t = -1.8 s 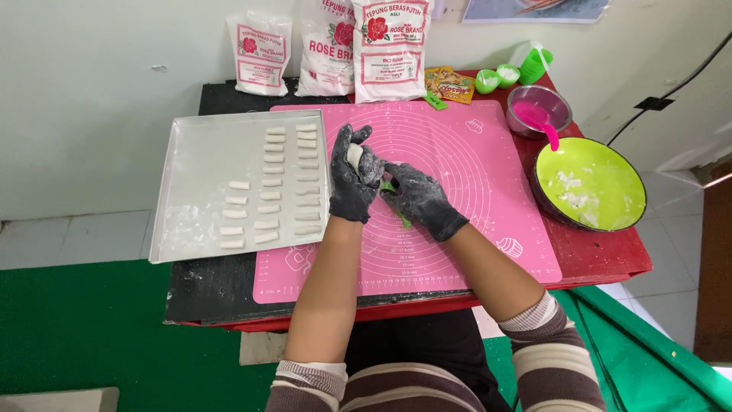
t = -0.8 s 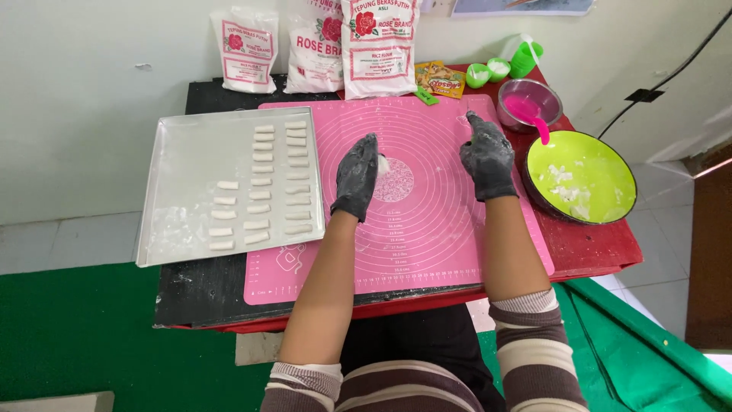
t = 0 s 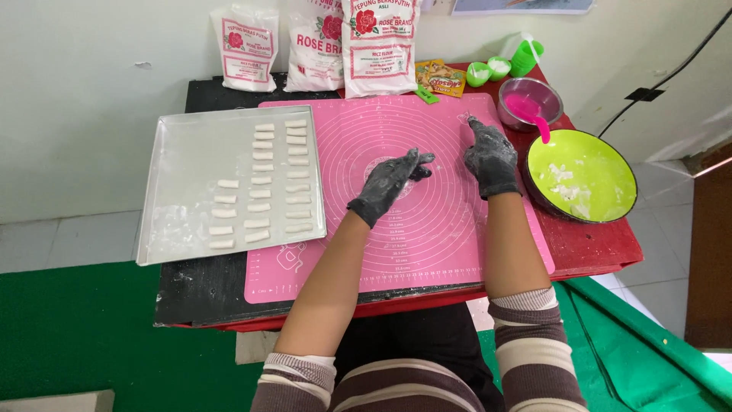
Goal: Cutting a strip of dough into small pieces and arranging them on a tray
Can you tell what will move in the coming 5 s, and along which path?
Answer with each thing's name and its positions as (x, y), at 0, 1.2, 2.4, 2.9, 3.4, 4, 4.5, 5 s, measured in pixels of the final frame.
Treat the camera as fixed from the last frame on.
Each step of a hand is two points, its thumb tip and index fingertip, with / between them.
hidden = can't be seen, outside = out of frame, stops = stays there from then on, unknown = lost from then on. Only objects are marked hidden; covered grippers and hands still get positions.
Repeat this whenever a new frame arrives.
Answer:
left hand: (419, 151)/(435, 157) (406, 163)/(398, 160) (382, 127)/(398, 116) (316, 127)/(330, 108) (307, 131)/(322, 109) (302, 133)/(313, 110) (301, 135)/(310, 112) (300, 139)/(309, 113)
right hand: (473, 146)/(470, 119) (469, 149)/(468, 121) (445, 120)/(454, 100) (358, 141)/(374, 109) (366, 219)/(364, 171) (353, 149)/(364, 113) (357, 159)/(363, 127) (390, 241)/(383, 202)

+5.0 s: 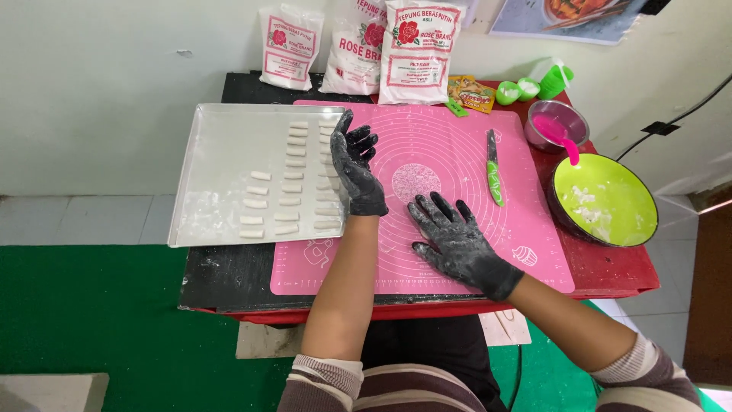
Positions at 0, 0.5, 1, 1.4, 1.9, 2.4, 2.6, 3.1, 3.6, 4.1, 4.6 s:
white dough piece: hidden hidden hidden hidden hidden (414, 182) (413, 177) (409, 164) (405, 151) (416, 173) (430, 200)
right hand: (413, 246)/(408, 208) (384, 156)/(393, 130) (392, 179)/(392, 149) (414, 247)/(411, 209) (399, 195)/(394, 171) (394, 130)/(405, 113) (393, 160)/(401, 134) (398, 188)/(402, 158) (391, 115)/(403, 97) (404, 182)/(398, 158) (439, 216)/(432, 185)

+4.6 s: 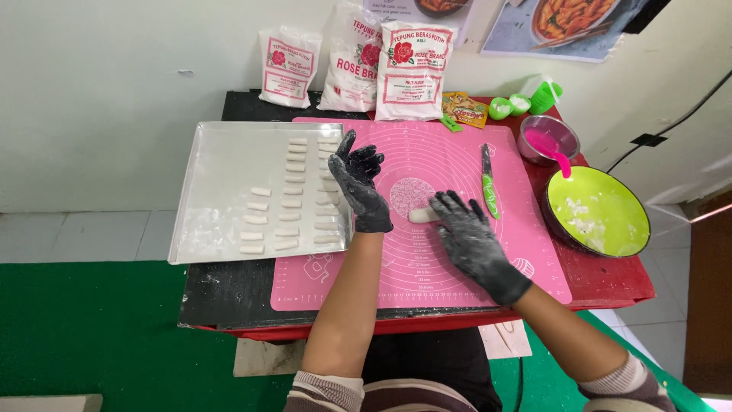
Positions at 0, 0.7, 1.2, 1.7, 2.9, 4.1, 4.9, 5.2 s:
green-handled knife: (488, 181) (488, 181) (488, 181) (488, 181) (488, 181) (488, 181) (498, 184) (488, 197)
white dough piece: (428, 214) (399, 185) (423, 219) (399, 185) hidden (427, 213) stops
left hand: (331, 159)/(351, 134) (325, 159)/(343, 135) (324, 163)/(343, 134) (326, 160)/(347, 132) (333, 155)/(345, 129) (337, 152)/(348, 129) (368, 144)/(374, 134) (394, 142)/(399, 141)
right hand: (437, 230)/(430, 200) (383, 156)/(389, 138) (423, 245)/(415, 211) (387, 162)/(378, 148) (391, 204)/(383, 184) (450, 204)/(455, 168) (491, 204)/(504, 193) (481, 217)/(492, 195)

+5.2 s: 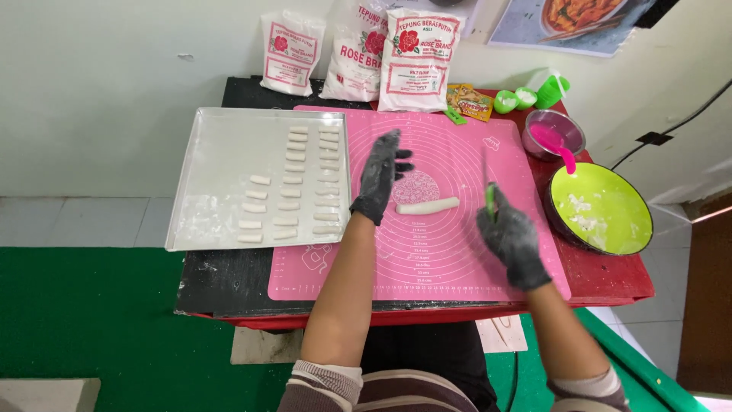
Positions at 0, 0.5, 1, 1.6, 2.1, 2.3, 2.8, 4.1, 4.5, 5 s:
green-handled knife: (489, 191) (441, 224) (442, 226) (439, 226) (438, 225) (441, 224) (479, 217) (522, 214) (513, 215) (509, 212)
white dough piece: (428, 206) (428, 205) (428, 205) (427, 205) (427, 205) (426, 206) (418, 208) (414, 209) stops
left hand: (396, 132)/(401, 132) (427, 190)/(423, 152) (426, 199)/(422, 158) (419, 187)/(417, 150) (414, 181)/(418, 149) (413, 181)/(417, 150) (415, 185)/(418, 151) (396, 161)/(396, 138) (322, 145)/(328, 124) (328, 144)/(327, 124)
right hand: (482, 212)/(494, 189) (440, 256)/(446, 226) (439, 260)/(443, 230) (438, 259)/(442, 232) (437, 255)/(442, 231) (441, 255)/(444, 227) (472, 240)/(480, 213) (513, 230)/(526, 207) (505, 227)/(518, 211) (422, 226)/(411, 196)

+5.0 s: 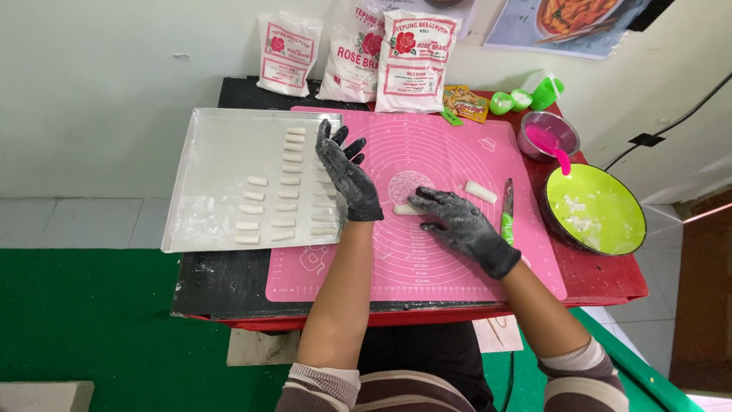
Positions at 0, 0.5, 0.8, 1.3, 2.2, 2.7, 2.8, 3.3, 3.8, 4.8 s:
white dough piece: (407, 209) (411, 210) (410, 208) hidden hidden hidden hidden (392, 178) hidden hidden
left hand: (326, 145)/(325, 125) (329, 145)/(326, 125) (325, 142)/(322, 121) (250, 141)/(217, 113) (252, 150)/(217, 126) (248, 145)/(216, 123) (249, 144)/(217, 123) (247, 143)/(216, 125) (238, 138)/(210, 122) (252, 138)/(242, 123)
right hand: (421, 227)/(409, 197) (425, 218)/(418, 198) (417, 215)/(415, 183) (369, 173)/(370, 147) (389, 210)/(384, 180) (382, 208)/(384, 177) (375, 178)/(379, 153) (371, 133)/(384, 109) (386, 220)/(388, 190) (378, 191)/(378, 159)

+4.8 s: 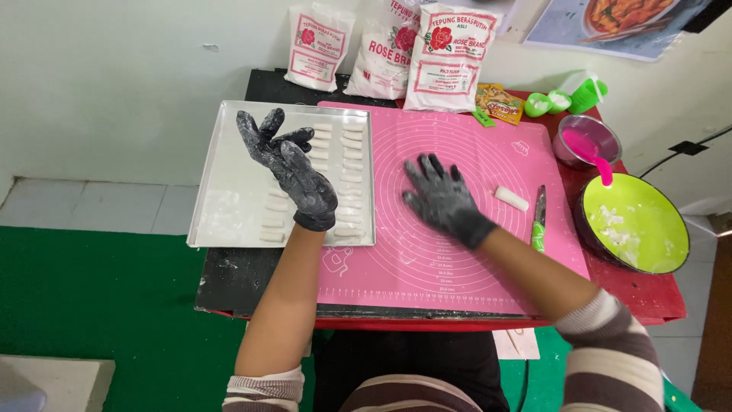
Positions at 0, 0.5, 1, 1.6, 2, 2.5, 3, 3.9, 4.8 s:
white dough piece: hidden hidden (422, 195) (425, 191) (426, 189) (434, 203) (443, 221) (443, 221) (435, 222)
left hand: (283, 140)/(274, 124) (306, 133)/(304, 119) (296, 133)/(284, 120) (324, 148)/(287, 124) (347, 155)/(316, 124) (332, 147)/(292, 123) (466, 227)/(461, 189) (428, 203)/(436, 197) (465, 216)/(466, 209)
right hand: (403, 194)/(405, 161) (405, 188)/(402, 162) (399, 162)/(403, 139) (414, 202)/(415, 175) (396, 147)/(404, 124) (422, 215)/(424, 179) (512, 118)/(484, 92) (480, 119)/(467, 89) (495, 108)/(508, 88)

